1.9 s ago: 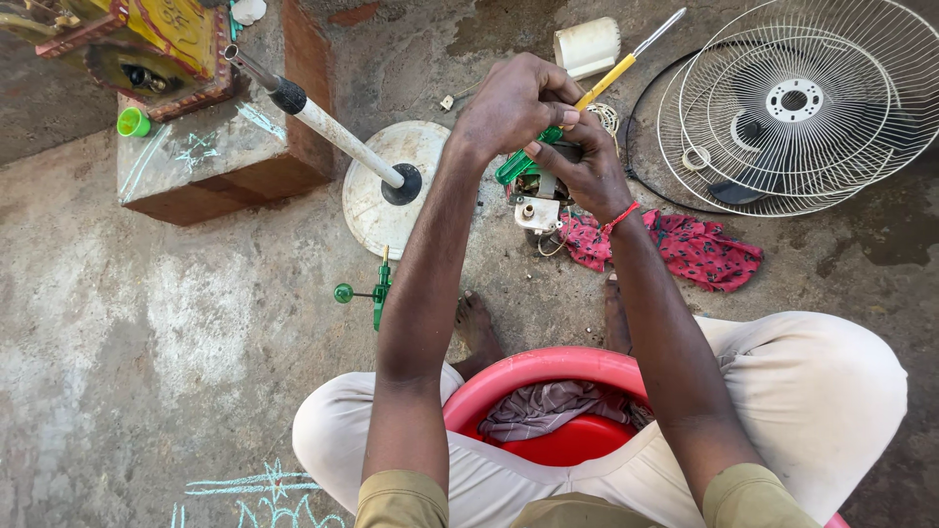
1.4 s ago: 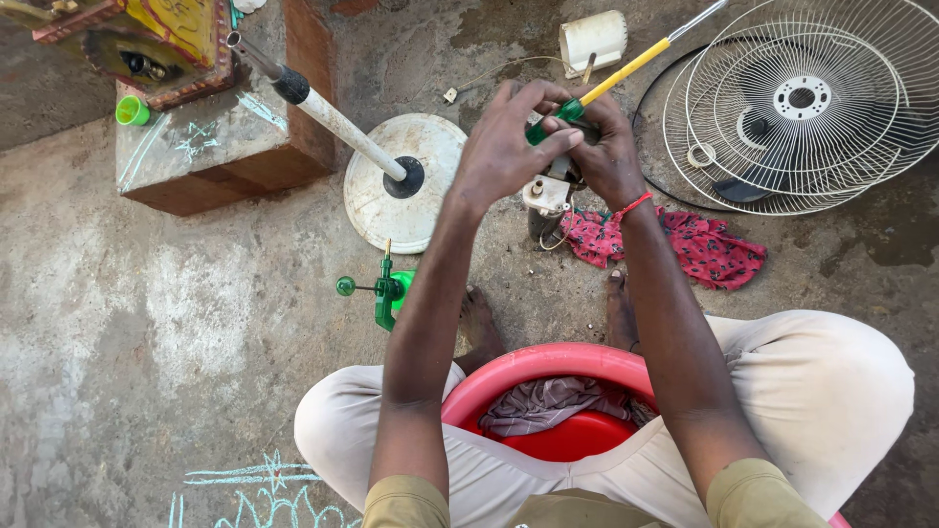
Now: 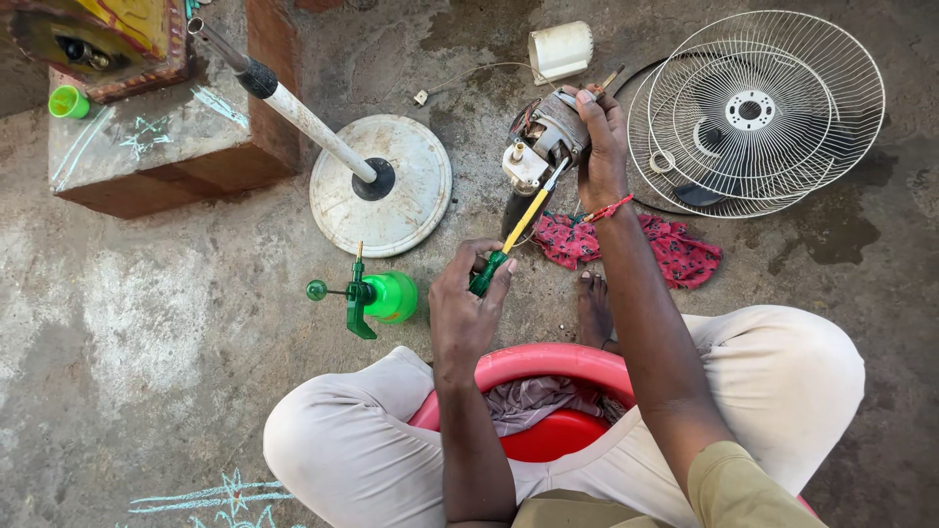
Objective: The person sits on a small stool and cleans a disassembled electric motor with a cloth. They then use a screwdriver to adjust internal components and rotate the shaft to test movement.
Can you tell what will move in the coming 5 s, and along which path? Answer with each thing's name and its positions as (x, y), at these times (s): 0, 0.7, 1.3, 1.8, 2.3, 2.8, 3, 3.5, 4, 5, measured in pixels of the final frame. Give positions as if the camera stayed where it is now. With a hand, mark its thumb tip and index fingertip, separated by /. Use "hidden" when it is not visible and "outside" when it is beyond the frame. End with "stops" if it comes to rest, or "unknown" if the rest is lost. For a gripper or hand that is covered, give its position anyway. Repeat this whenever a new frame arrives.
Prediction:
green and yellow screwdriver: (521, 224) (522, 221) (526, 221) (523, 221) (514, 209) (515, 216) (519, 213) (471, 193) (468, 205) (450, 206)
electric fan motor: (550, 135) (549, 132) (551, 132) (550, 132) (549, 129) (548, 131) (545, 132) (533, 130) (530, 137) (517, 136)
left hand: (511, 262)/(495, 245) (514, 260)/(499, 243) (516, 259)/(501, 243) (514, 259)/(499, 243) (495, 251)/(481, 231) (504, 246)/(494, 244) (510, 249)/(480, 238) (456, 224)/(427, 223) (455, 238)/(427, 218) (432, 233)/(419, 225)
right hand: (586, 98)/(588, 89) (587, 97)/(594, 88) (588, 97)/(596, 88) (588, 97)/(595, 87) (580, 100)/(593, 88) (580, 100)/(591, 89) (582, 99)/(586, 91) (582, 117)/(581, 91) (581, 120)/(575, 99) (528, 146)/(564, 101)

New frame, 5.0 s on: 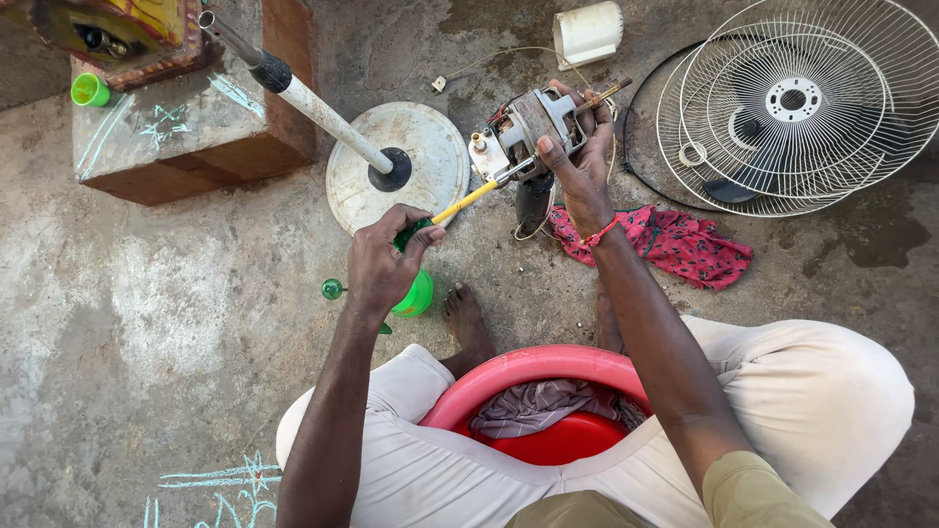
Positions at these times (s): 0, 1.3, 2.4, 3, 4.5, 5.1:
green and yellow screwdriver: (462, 202) (450, 203) (455, 205) (454, 204) (449, 205) (444, 217)
electric fan motor: (534, 131) (527, 134) (526, 130) (525, 131) (518, 132) (516, 136)
left hand: (442, 231)/(430, 222) (427, 227)/(418, 220) (440, 238)/(418, 220) (431, 225)/(420, 220) (431, 225)/(427, 217) (458, 216)/(447, 203)

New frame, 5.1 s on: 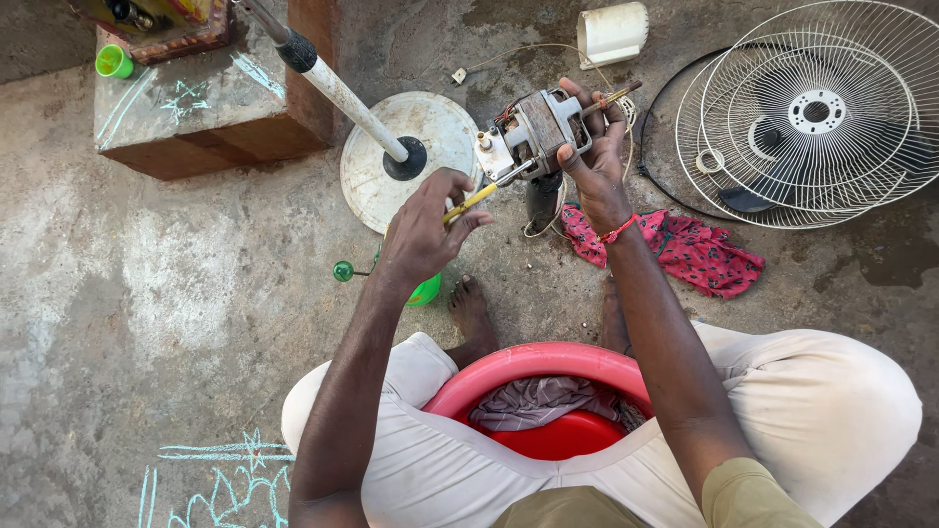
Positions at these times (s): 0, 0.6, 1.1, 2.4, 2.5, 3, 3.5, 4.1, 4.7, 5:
green and yellow screwdriver: (462, 208) (447, 202) (442, 201) (448, 199) (440, 200) (465, 194) (473, 190) stops
left hand: (477, 208)/(466, 195) (484, 189)/(474, 184) (488, 186)/(484, 178) (507, 187)/(503, 169) (500, 181)/(503, 167) (520, 177)/(504, 155) (510, 175)/(512, 159) (520, 178)/(512, 164) stops
right hand: (564, 148)/(596, 91) (559, 149)/(594, 92) (558, 149)/(601, 93) (554, 151)/(604, 95) (550, 155)/(601, 95) (554, 153)/(605, 95) (543, 158)/(597, 97) stops

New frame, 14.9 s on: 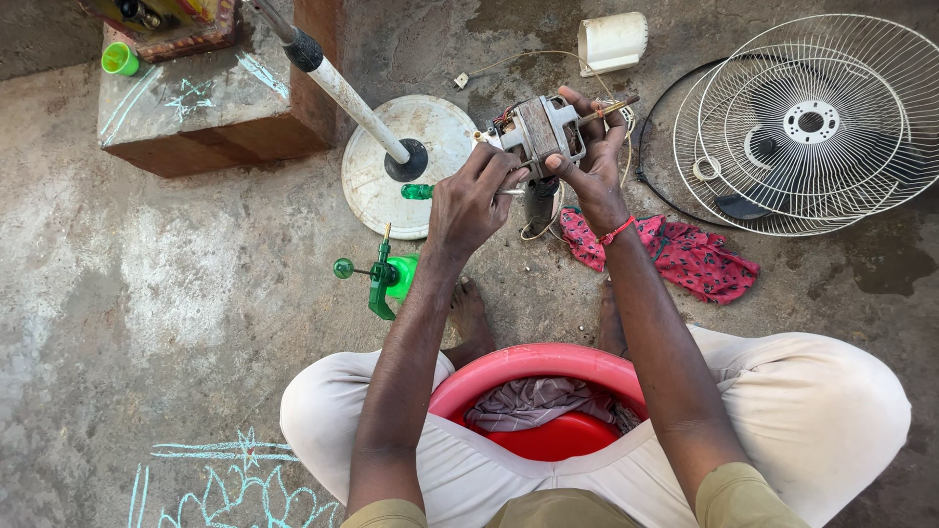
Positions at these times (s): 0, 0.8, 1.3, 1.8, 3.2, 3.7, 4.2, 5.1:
green and yellow screwdriver: (471, 191) (468, 192) (455, 196) (478, 266) (534, 180) (533, 179) (526, 186) (517, 178)
electric fan motor: (536, 135) (539, 134) (552, 131) (557, 130) (597, 135) (594, 136) (586, 143) (586, 138)
left hand: (525, 176)/(518, 163) (516, 175)/(511, 168) (486, 168)/(486, 167) (499, 219)/(491, 221) (517, 219)/(517, 184) (514, 218)/(515, 186) (498, 211)/(504, 205) (510, 212)/(482, 206)
right hand: (549, 159)/(594, 101) (553, 157)/(598, 99) (572, 148)/(617, 95) (580, 150)/(620, 92) (646, 103)/(656, 75) (642, 106)/(652, 78) (631, 112)/(640, 80) (629, 111)/(641, 80)

